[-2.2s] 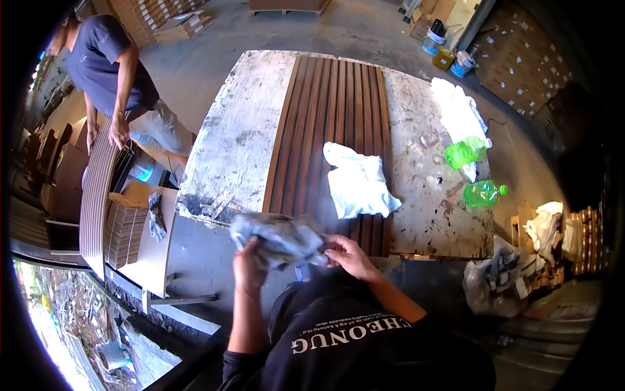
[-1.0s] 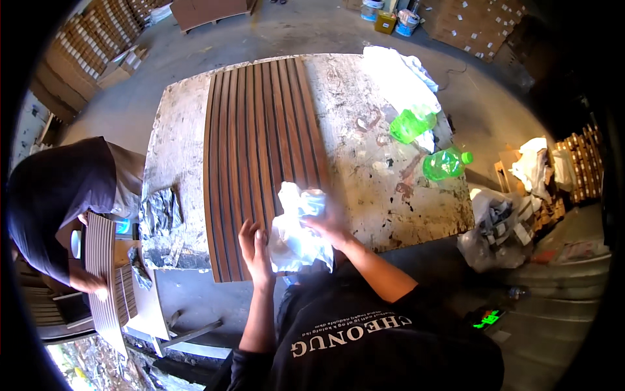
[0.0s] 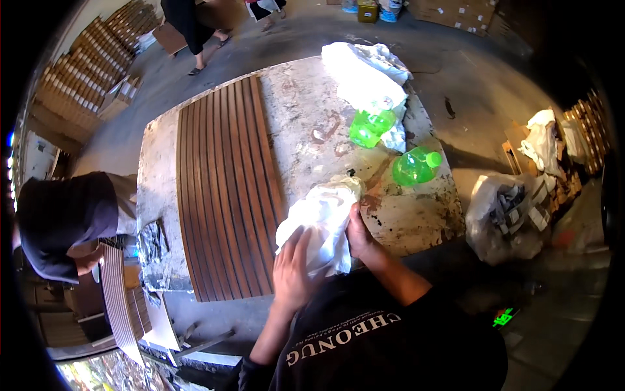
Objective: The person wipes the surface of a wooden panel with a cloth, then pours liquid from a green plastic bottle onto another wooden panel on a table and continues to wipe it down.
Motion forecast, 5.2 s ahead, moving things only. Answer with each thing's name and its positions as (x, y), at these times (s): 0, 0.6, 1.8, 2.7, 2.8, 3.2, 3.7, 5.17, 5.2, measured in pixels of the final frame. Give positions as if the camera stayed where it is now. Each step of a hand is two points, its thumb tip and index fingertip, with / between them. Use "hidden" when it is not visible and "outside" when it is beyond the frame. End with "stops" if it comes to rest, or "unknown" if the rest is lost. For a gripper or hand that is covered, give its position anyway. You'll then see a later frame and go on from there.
small white cloth: (321, 225) (277, 259) (199, 216) (243, 248) (240, 251) (240, 241) (238, 237) (259, 230) (258, 231)
left hand: (323, 265)/(309, 233) (237, 227)/(230, 220) (186, 298)/(184, 295) (236, 316)/(223, 308) (220, 300)/(209, 291) (188, 280)/(187, 281) (237, 322)/(254, 309) (250, 304)/(245, 295) (250, 309)/(244, 298)
right hand: (357, 204)/(323, 197) (295, 199)/(289, 194) (290, 152)/(288, 153) (263, 196)/(250, 196) (262, 194)/(257, 195) (254, 151)/(253, 149) (224, 228)/(222, 216) (270, 266)/(260, 237) (270, 265)/(259, 238)

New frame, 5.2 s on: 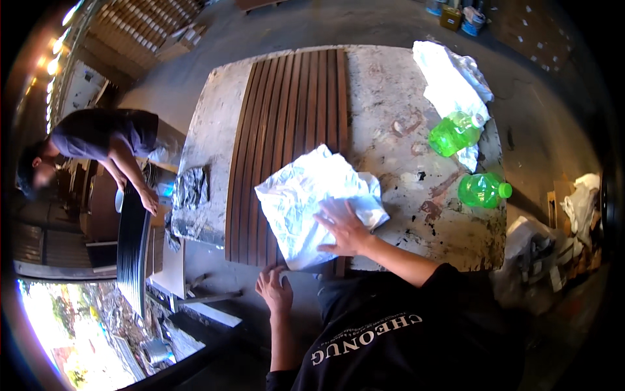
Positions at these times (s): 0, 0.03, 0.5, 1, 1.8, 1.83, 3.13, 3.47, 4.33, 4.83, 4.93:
stained gray rag: (192, 187) (192, 187) (192, 187) (192, 187) (192, 187) (192, 187) (192, 187) (192, 187) (198, 175) (278, 227) (280, 231)
small white cloth: (317, 205) (316, 207) (314, 202) (311, 207) (302, 226) (313, 225) (323, 206) (311, 215) (416, 224) stops
left hand: (282, 277)/(280, 267) (281, 281)/(278, 270) (324, 242)/(301, 226) (270, 213)/(265, 216) (270, 230)/(278, 227) (269, 229)/(278, 227) (342, 241)/(332, 206) (305, 237)/(304, 226) (183, 183)/(187, 179) (246, 224)/(242, 213) (253, 228)/(246, 218)
right hand: (317, 244)/(315, 212) (318, 244)/(314, 214) (300, 180)/(295, 152) (334, 182)/(344, 154) (341, 180)/(342, 163) (311, 186)/(308, 168) (397, 190)/(375, 177) (305, 204)/(313, 175) (397, 178)/(407, 154) (327, 192)/(281, 196) (331, 198)/(288, 198)

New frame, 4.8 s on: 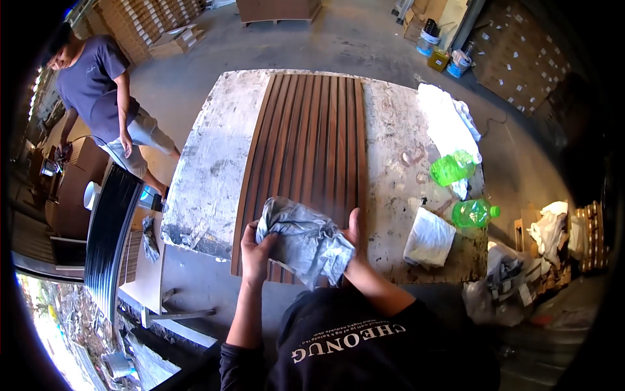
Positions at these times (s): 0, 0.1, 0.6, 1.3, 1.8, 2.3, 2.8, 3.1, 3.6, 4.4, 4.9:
stained gray rag: (305, 239) (307, 244) (325, 243) (302, 233) (328, 266) (316, 252) (324, 198) (319, 235) (331, 251) (345, 242) (329, 276)
green plastic bottle with white cap: (452, 168) (452, 168) (452, 168) (452, 168) (452, 168) (452, 168) (452, 168) (454, 171) (425, 173) (420, 168) (417, 170)
brown slatted wooden panel: (306, 166) (306, 166) (306, 166) (306, 166) (306, 166) (306, 166) (306, 166) (306, 166) (306, 166) (306, 166) (301, 183)
left hand: (273, 234)/(267, 223) (279, 239)/(272, 228) (353, 273)/(324, 234) (306, 241)/(298, 235) (331, 278)/(323, 269) (321, 261)/(314, 254) (324, 199)/(315, 191) (318, 237)/(310, 231) (333, 259)/(330, 255) (356, 256)/(344, 243) (330, 285)/(324, 272)
right hand: (358, 208)/(312, 209) (363, 213)/(319, 211) (361, 227)/(332, 215) (392, 228)/(390, 218) (408, 190)/(405, 182) (351, 167)/(360, 146) (396, 167)/(415, 148) (444, 173)/(469, 174) (415, 181)/(436, 160) (412, 176)/(431, 163) (405, 180)/(428, 163)

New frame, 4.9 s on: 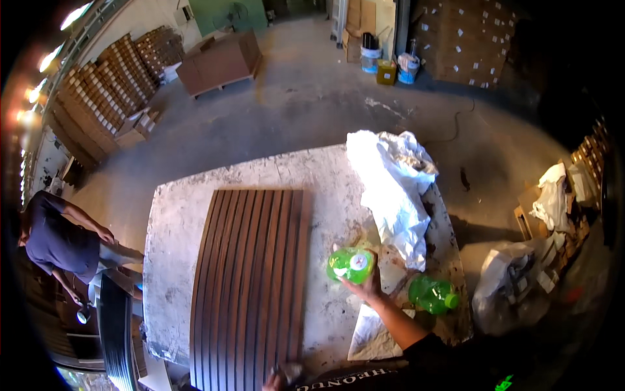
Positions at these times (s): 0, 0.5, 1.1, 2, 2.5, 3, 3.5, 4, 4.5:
stained gray rag: (289, 373) (249, 236) (266, 222) (299, 211) (303, 236) (301, 234) (299, 238) (295, 284) (295, 260)
green plastic bottle with white cap: (351, 265) (356, 248) (352, 215) (343, 225) (349, 239) (346, 251) (340, 265) (340, 292) (342, 274)
left hand: (293, 380)/(283, 371) (250, 247)/(243, 237) (264, 216)/(259, 219) (297, 211)/(296, 200) (304, 233)/(304, 223) (302, 232)/(301, 221) (296, 240)/(294, 227) (293, 290)/(293, 276) (294, 265)/(294, 256)
right hand: (341, 278)/(364, 251) (349, 256)/(370, 231) (344, 228)/(348, 200) (335, 234)/(340, 212) (338, 241)/(351, 219) (334, 256)/(345, 233) (332, 272)/(337, 246) (334, 302)/(333, 271) (332, 282)/(336, 250)

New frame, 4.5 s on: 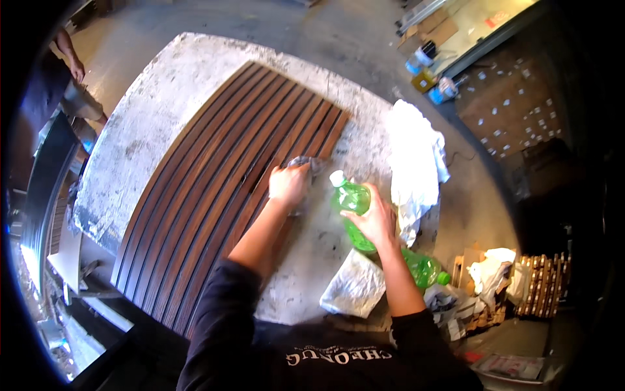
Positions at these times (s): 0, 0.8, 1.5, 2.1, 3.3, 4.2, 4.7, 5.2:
stained gray rag: (305, 174) (267, 248) (312, 160) (278, 199) (244, 297) (252, 272) (211, 348) (228, 308)
green plastic bottle with white cap: (357, 210) (369, 218) (356, 222) (355, 215) (375, 201) (379, 191) (344, 213) (340, 226)
left hand: (302, 179)/(306, 170) (265, 249)/(263, 246) (311, 157)/(309, 146) (275, 198)/(276, 183) (245, 302)/(242, 295) (258, 288)/(253, 281) (218, 361)/(214, 359) (233, 316)/(230, 312)
right hand: (344, 214)/(366, 185) (357, 224)/(387, 215) (355, 223)/(363, 219) (343, 217)/(366, 209) (367, 206)/(386, 197) (374, 195)/(384, 188) (335, 216)/(349, 201) (337, 232)/(354, 211)

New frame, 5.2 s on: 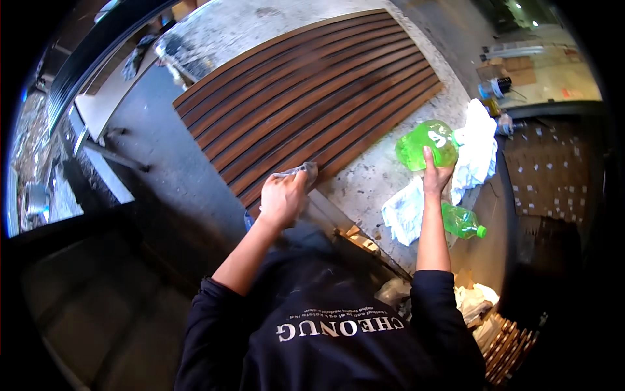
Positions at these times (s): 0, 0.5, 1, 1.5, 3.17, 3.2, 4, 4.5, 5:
stained gray rag: (298, 178) (355, 137) (311, 158) (328, 128) (407, 72) (404, 76) (394, 73) (371, 82) (383, 94)
green plastic bottle with white cap: (428, 146) (430, 157) (414, 177) (417, 171) (417, 145) stops
left hand: (298, 189)/(298, 182) (350, 138)/(353, 127) (307, 158)/(308, 149) (329, 128)/(333, 117) (409, 68)/(412, 62) (409, 69)/(412, 63) (400, 70)/(403, 65) (374, 82)/(374, 77) (384, 92)/(389, 84)
right hand: (425, 148)/(441, 140) (424, 160)/(443, 153) (400, 181)/(425, 177) (408, 173)/(426, 174) (407, 142)/(421, 140) (408, 142)/(422, 140) (414, 147)/(422, 145) (412, 143)/(423, 143) (407, 144)/(417, 144)

